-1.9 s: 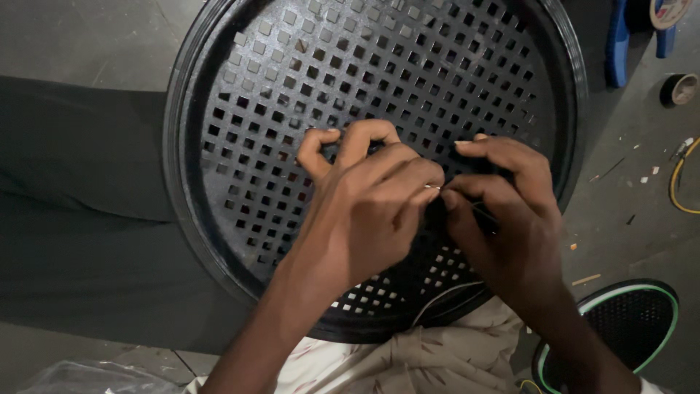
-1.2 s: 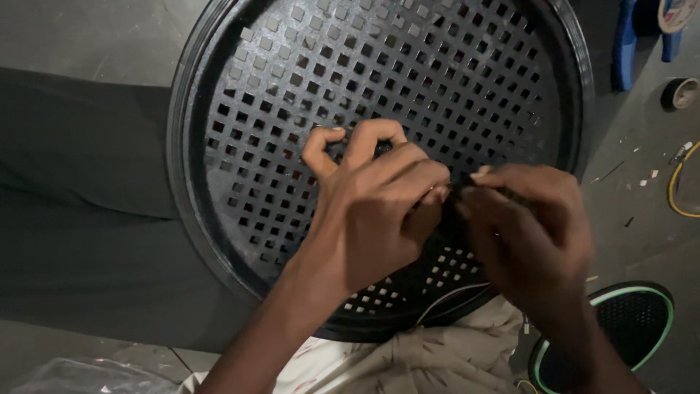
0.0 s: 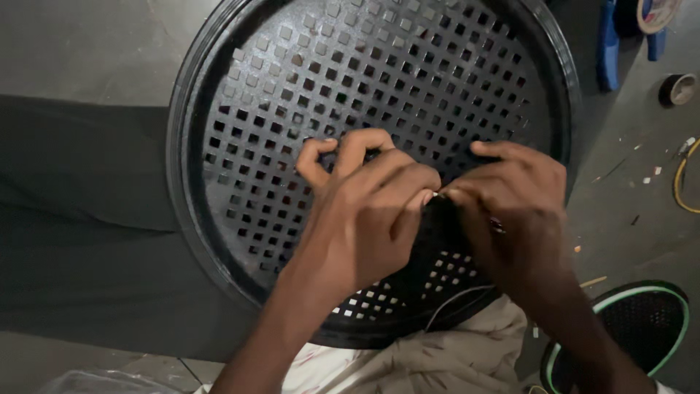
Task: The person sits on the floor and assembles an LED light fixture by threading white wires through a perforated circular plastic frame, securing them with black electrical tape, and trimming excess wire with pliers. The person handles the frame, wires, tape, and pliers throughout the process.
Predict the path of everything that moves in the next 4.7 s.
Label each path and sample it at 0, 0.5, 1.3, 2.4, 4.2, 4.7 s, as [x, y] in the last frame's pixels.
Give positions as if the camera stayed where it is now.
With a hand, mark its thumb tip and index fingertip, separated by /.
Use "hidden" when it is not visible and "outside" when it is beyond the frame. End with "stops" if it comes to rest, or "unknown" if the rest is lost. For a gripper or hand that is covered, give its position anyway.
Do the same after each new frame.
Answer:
black perforated round frame: [373, 144] [369, 149] [363, 155] [325, 191] [348, 155] [341, 167]
white wire with connector: [492, 222] [469, 212] [465, 207] [448, 150] [448, 150] [455, 163]
black zip tie: [440, 195] hidden hidden [358, 194] [358, 194] hidden
left hand: [425, 189]/[431, 190] [435, 216]/[444, 206] [432, 213]/[439, 203] [131, 133]/[90, 131] [370, 22]/[344, 12] [399, 194]/[399, 167]
right hand: [457, 194]/[457, 188] [481, 217]/[493, 193] [544, 192]/[560, 182] [562, 72]/[586, 53] outside [524, 171]/[538, 160]

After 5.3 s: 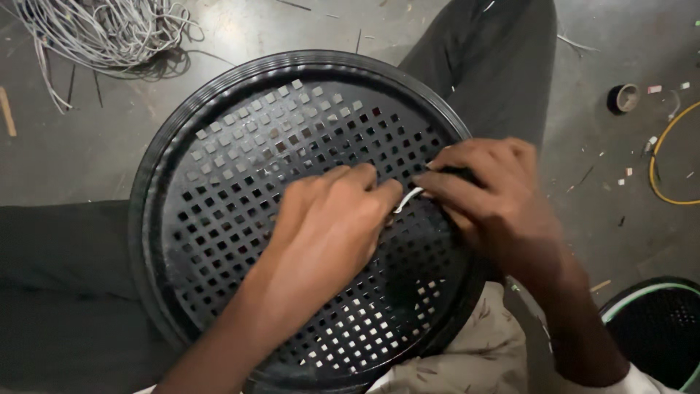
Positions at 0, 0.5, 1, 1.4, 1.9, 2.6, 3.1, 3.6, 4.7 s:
black perforated round frame: [306, 222] [306, 220] [302, 217] [295, 215] [300, 214] [300, 213] [299, 216] [311, 225] [302, 202]
white wire with connector: [409, 197] [421, 185] [430, 172] [428, 172] [426, 160] [418, 162] [397, 178] [409, 164] [406, 164]
left hand: [374, 211]/[384, 201] [392, 219]/[386, 205] [396, 198]/[390, 195] [381, 195]/[386, 194] [380, 184]/[388, 177] [369, 195]/[373, 190] [360, 197]/[368, 189] [370, 199]/[369, 201] [334, 140]/[327, 132]
right hand: [432, 203]/[422, 175] [484, 171]/[486, 148] [484, 129]/[486, 133] [475, 128]/[479, 124] [455, 160]/[455, 129] [459, 163]/[448, 142] [414, 172]/[414, 157] [466, 43]/[473, 24] unknown

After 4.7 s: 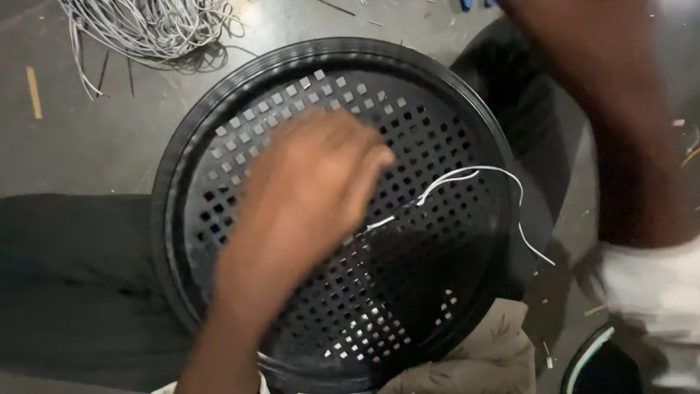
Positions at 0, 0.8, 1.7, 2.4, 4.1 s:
black perforated round frame: [337, 213] [355, 215] [334, 203] [325, 215] [344, 216]
black zip tie: hidden [438, 230] [429, 239] [426, 236] [416, 225]
left hand: [375, 154]/[369, 146] [248, 58]/[237, 68] [262, 48]/[275, 93] [295, 141]/[296, 171] [323, 87]/[335, 59]

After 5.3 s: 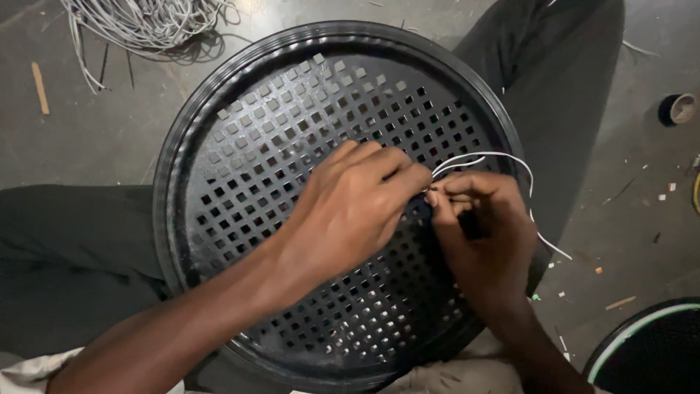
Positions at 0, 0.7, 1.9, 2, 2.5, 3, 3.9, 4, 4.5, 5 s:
white wire with connector: [448, 163] [449, 163] [446, 163] [446, 164] [439, 164] [453, 157] [460, 160] [461, 161] [445, 158] [446, 149]
black zip tie: [427, 192] [431, 188] [423, 195] [423, 198] [425, 197] [410, 203] hidden hidden hidden hidden
left hand: [399, 193]/[420, 179] [407, 189]/[425, 178] [426, 204]/[421, 189] [424, 208]/[418, 193] [404, 207]/[409, 183] [384, 208]/[392, 206] [415, 204]/[436, 178] [414, 206]/[432, 184] [422, 203]/[424, 196] [463, 256]/[433, 180]
right hand: [436, 200]/[453, 182] [438, 201]/[451, 182] [435, 196]/[440, 188] [435, 197]/[441, 192] [454, 201]/[459, 201] [435, 190]/[433, 191] [492, 131]/[498, 114] [493, 74]/[504, 54] outside outside

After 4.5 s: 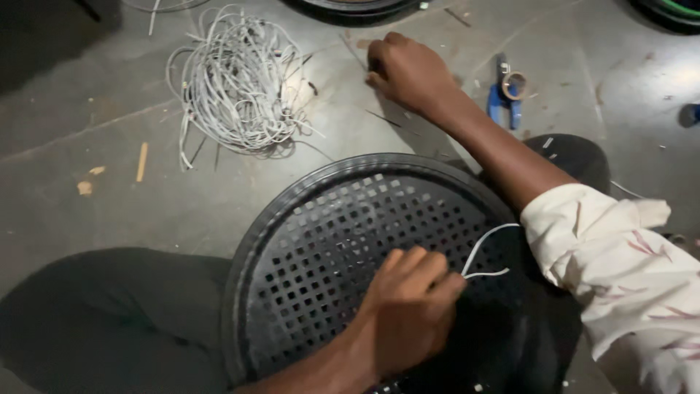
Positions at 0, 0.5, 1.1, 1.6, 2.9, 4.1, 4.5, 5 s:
black perforated round frame: [383, 295] [376, 294] [388, 303] [358, 289] [362, 287] [390, 291] [387, 290] [383, 290]
white wire with connector: [470, 266] [475, 260] [493, 282] [493, 282] [493, 282] [518, 271] [515, 268] [510, 269]
black zip tie: [355, 55] [537, 103] [511, 311] [509, 307] [508, 302] [505, 293] [508, 294] [508, 287]
left hand: [445, 301]/[448, 296] [486, 360]/[457, 282] [422, 174]/[394, 131] [372, 145]/[372, 160] [341, 263]/[324, 283] [469, 259]/[488, 250] [470, 257]/[475, 241] [468, 253]/[477, 235]
right hand: [353, 73]/[366, 63] [542, 140]/[541, 128] [533, 355]/[519, 332] [522, 341]/[513, 321] [520, 339]/[514, 319] [505, 316]/[504, 298] [506, 317]/[505, 299] [508, 309]/[506, 294]

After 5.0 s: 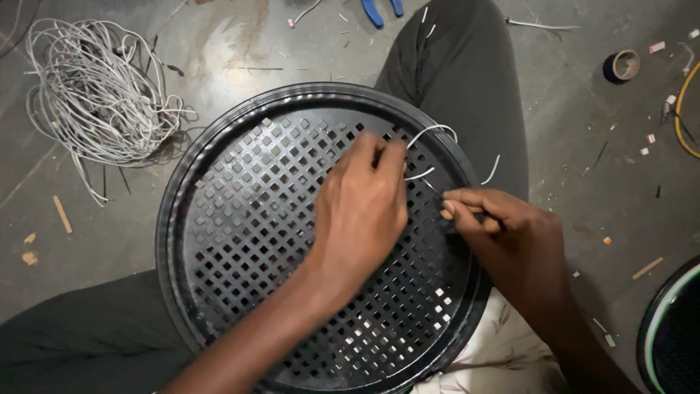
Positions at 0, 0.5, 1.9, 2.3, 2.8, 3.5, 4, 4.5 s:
white wire with connector: [410, 173] [411, 170] [427, 148] [424, 154] [423, 153] [423, 154] [414, 169] [416, 175]
black zip tie: [432, 188] [432, 185] [434, 170] [437, 169] [436, 169] [440, 168] [446, 172] [436, 183]
left hand: [395, 170]/[397, 148] [389, 173]/[400, 146] [421, 172]/[429, 156] [419, 172]/[430, 158] [420, 171]/[428, 159] [432, 175]/[435, 160] [415, 179]/[416, 159] [403, 200]/[415, 182]
right hand: [455, 207]/[452, 192] [455, 204]/[450, 185] [444, 171]/[446, 158] [446, 171]/[450, 158] [447, 172]/[447, 158] [451, 172]/[452, 162] [472, 181]/[476, 175] [463, 186]/[465, 179]

